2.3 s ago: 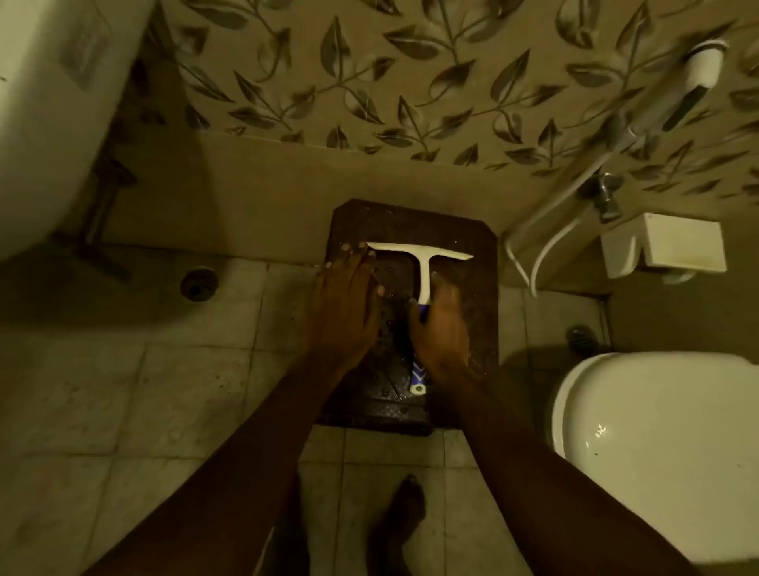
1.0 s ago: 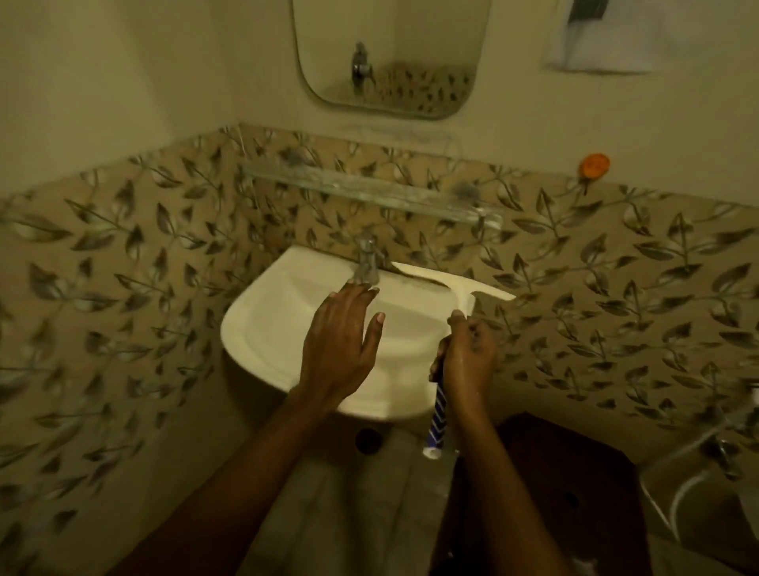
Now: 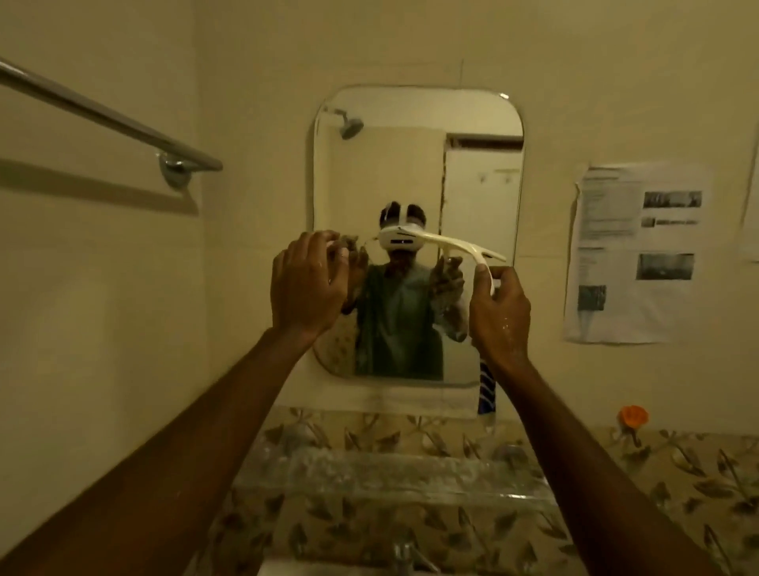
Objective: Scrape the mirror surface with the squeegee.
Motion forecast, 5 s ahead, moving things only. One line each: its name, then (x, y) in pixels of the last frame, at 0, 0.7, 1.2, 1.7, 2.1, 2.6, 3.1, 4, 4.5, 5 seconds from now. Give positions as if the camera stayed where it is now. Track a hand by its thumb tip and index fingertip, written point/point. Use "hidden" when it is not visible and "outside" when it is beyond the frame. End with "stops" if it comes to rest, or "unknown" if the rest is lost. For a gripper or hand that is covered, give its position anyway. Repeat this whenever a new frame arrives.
white squeegee with blue striped handle: (483, 266) (501, 122) (486, 210) (499, 137) (487, 178) (488, 225) (497, 164) (482, 248) (487, 243) (484, 240)
left hand: (341, 250)/(336, 242) (311, 193)/(310, 204) (313, 197)/(316, 224) (309, 193)/(314, 226) (308, 194)/(312, 227) (311, 195)/(313, 234) (310, 196)/(315, 232) (307, 201)/(315, 233) (304, 205)/(314, 235) (303, 222)/(312, 251)
right hand: (481, 266)/(477, 271) (492, 108)/(501, 119) (476, 208)/(474, 226) (491, 127)/(492, 149) (482, 168)/(476, 197) (482, 216)/(474, 245) (486, 161)/(483, 178) (473, 245)/(469, 268) (482, 242)/(472, 261) (481, 235)/(471, 260)

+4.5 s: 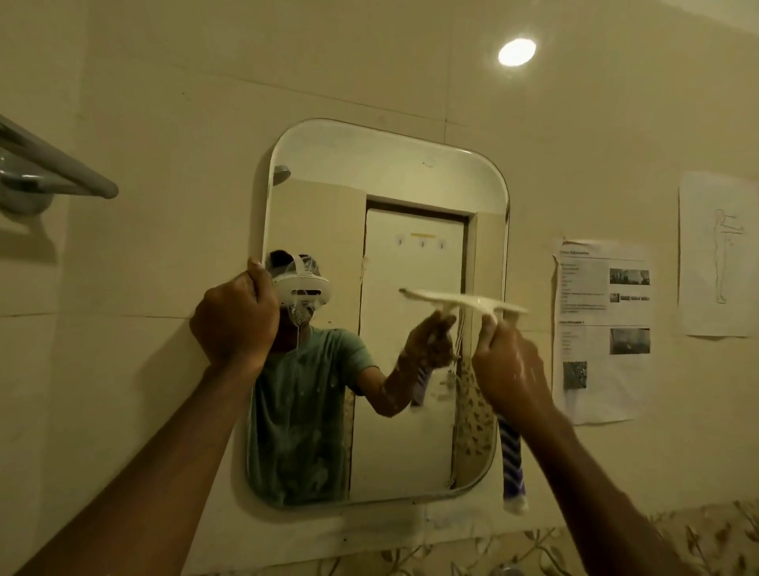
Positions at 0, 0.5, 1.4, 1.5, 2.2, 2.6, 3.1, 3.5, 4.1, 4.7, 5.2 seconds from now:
white squeegee with blue striped handle: (490, 318) (486, 314) (476, 466) (474, 470) (469, 372) (494, 196) (482, 354) (498, 193) (492, 300) (490, 406) (475, 485)
left hand: (251, 258)/(258, 299) (248, 282)/(253, 322) (245, 298)/(253, 331) (246, 298)/(252, 331) (248, 296)/(248, 329) (249, 295)/(249, 330) (251, 295)/(247, 328) (252, 295)/(247, 330) (247, 304)/(245, 342) (253, 320)/(243, 349) (251, 319)/(246, 346)
right hand: (485, 316)/(473, 340) (484, 308)/(472, 338) (472, 469)/(462, 485) (473, 467)/(461, 487) (466, 363)/(455, 397) (488, 179)/(482, 210) (479, 350)/(468, 384) (493, 179)/(486, 207) (489, 286)/(479, 325) (488, 400)/(474, 433) (475, 489)/(462, 516)

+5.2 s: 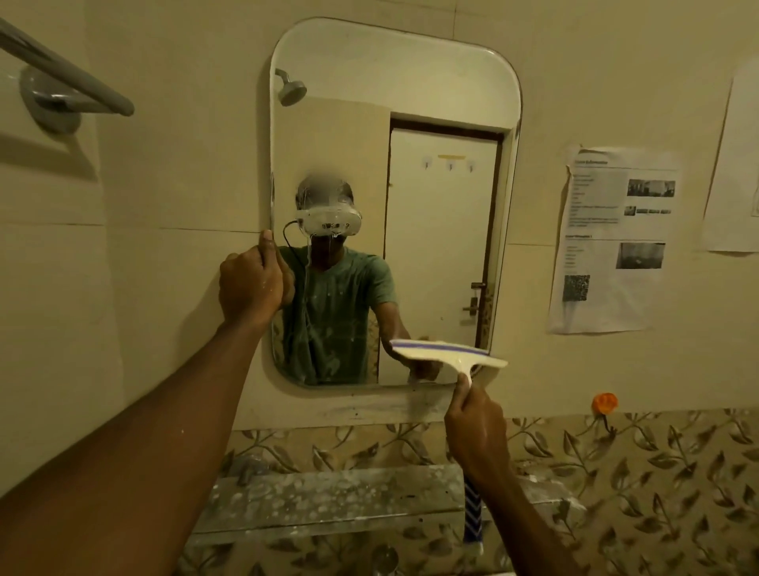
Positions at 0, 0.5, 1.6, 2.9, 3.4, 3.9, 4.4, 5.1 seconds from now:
white squeegee with blue striped handle: (464, 374) (455, 301) (397, 151) (379, 201) (393, 193) (404, 206) (406, 278) (415, 291)
left hand: (265, 230)/(265, 257) (264, 230)/(269, 264) (272, 226)/(264, 275) (262, 236)/(270, 269) stops
right hand: (463, 377)/(451, 398) (453, 298)/(437, 327) (392, 134)/(381, 175) (375, 190)/(364, 227) (385, 192)/(375, 225) (403, 193)/(389, 231) (405, 272)/(391, 304) (417, 287)/(401, 318)

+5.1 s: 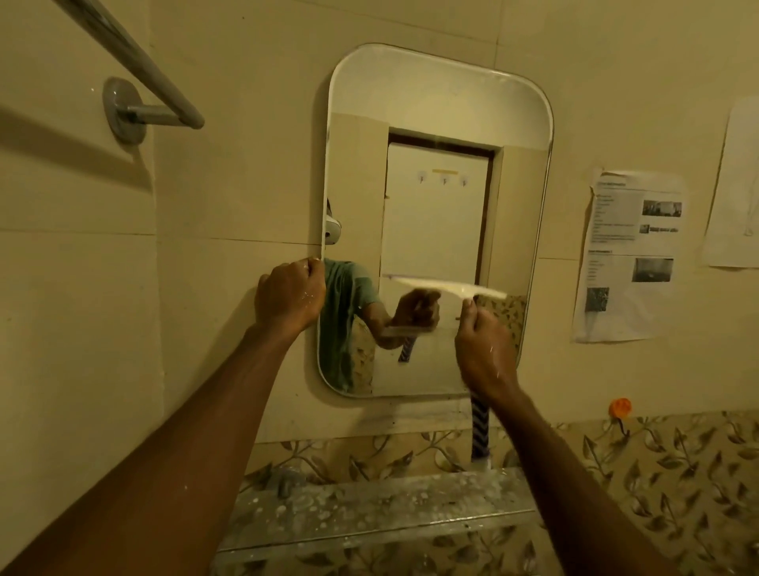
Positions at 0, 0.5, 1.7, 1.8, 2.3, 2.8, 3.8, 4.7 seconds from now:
white squeegee with blue striped handle: (467, 303) (458, 386) (471, 328) (475, 305) (488, 115) (454, 109) (401, 184) (419, 174)
left hand: (312, 250)/(313, 276) (313, 252)/(314, 281) (315, 253)/(314, 279) (315, 249)/(311, 277) (318, 149)/(325, 176) (301, 144)/(321, 184) (294, 150)/(325, 189) (296, 157)/(323, 191)
right hand: (469, 299)/(453, 328) (458, 385)/(444, 409) (472, 325)/(457, 352) (475, 302)/(460, 331) (488, 90)/(473, 130) (454, 85)/(439, 126) (390, 180)/(384, 211) (416, 158)/(404, 193)

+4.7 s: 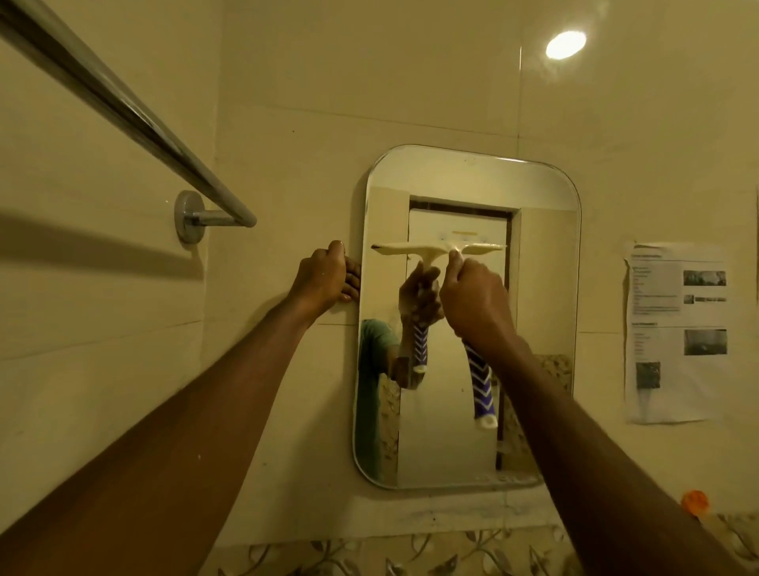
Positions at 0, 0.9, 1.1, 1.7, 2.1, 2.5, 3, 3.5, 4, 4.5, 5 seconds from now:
white squeegee with blue striped handle: (455, 260) (431, 423) (437, 415) (433, 496) (432, 463) (436, 511) (469, 502) (497, 530) (521, 531) (541, 541) (439, 483)
left hand: (336, 245)/(359, 273) (338, 275)/(355, 302) (340, 296)/(353, 323) (338, 323)/(352, 351) (338, 349)/(351, 381) (337, 347)/(352, 379) (336, 349)/(353, 374) (336, 352)/(353, 376) stops
right hand: (452, 246)/(441, 278) (422, 428)/(414, 445) (434, 413)/(421, 436) (431, 498)/(419, 516) (429, 469)/(417, 487) (434, 513)/(427, 527) (471, 506)/(456, 535) (497, 533)/(487, 564) (523, 530)/(515, 565) (544, 537)/(540, 570) (436, 500)/(436, 506)

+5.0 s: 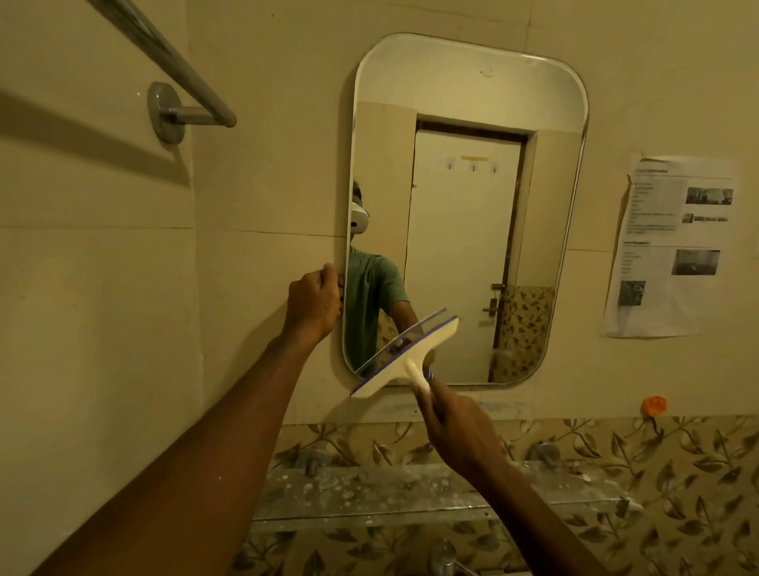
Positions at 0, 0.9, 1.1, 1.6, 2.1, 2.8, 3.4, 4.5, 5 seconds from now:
white squeegee with blue striped handle: (417, 378) (425, 301) (528, 271) (493, 216) (447, 162) (452, 107) (456, 102) (575, 126) (562, 116)
left hand: (328, 261)/(345, 289) (333, 257)/(344, 293) (333, 257)/(346, 294) (332, 266)/(344, 293) (330, 272)/(343, 295) (327, 272)/(344, 294) (331, 269)/(348, 291) (345, 128)/(345, 170) (343, 115)/(348, 166)
right hand: (414, 390)/(414, 396) (433, 293)/(432, 290) (535, 255)/(551, 284) (491, 205)/(496, 215) (448, 160)/(465, 168) (455, 95)/(475, 110) (463, 86)/(478, 106) (584, 97)/(555, 150) (552, 122)/(550, 123)

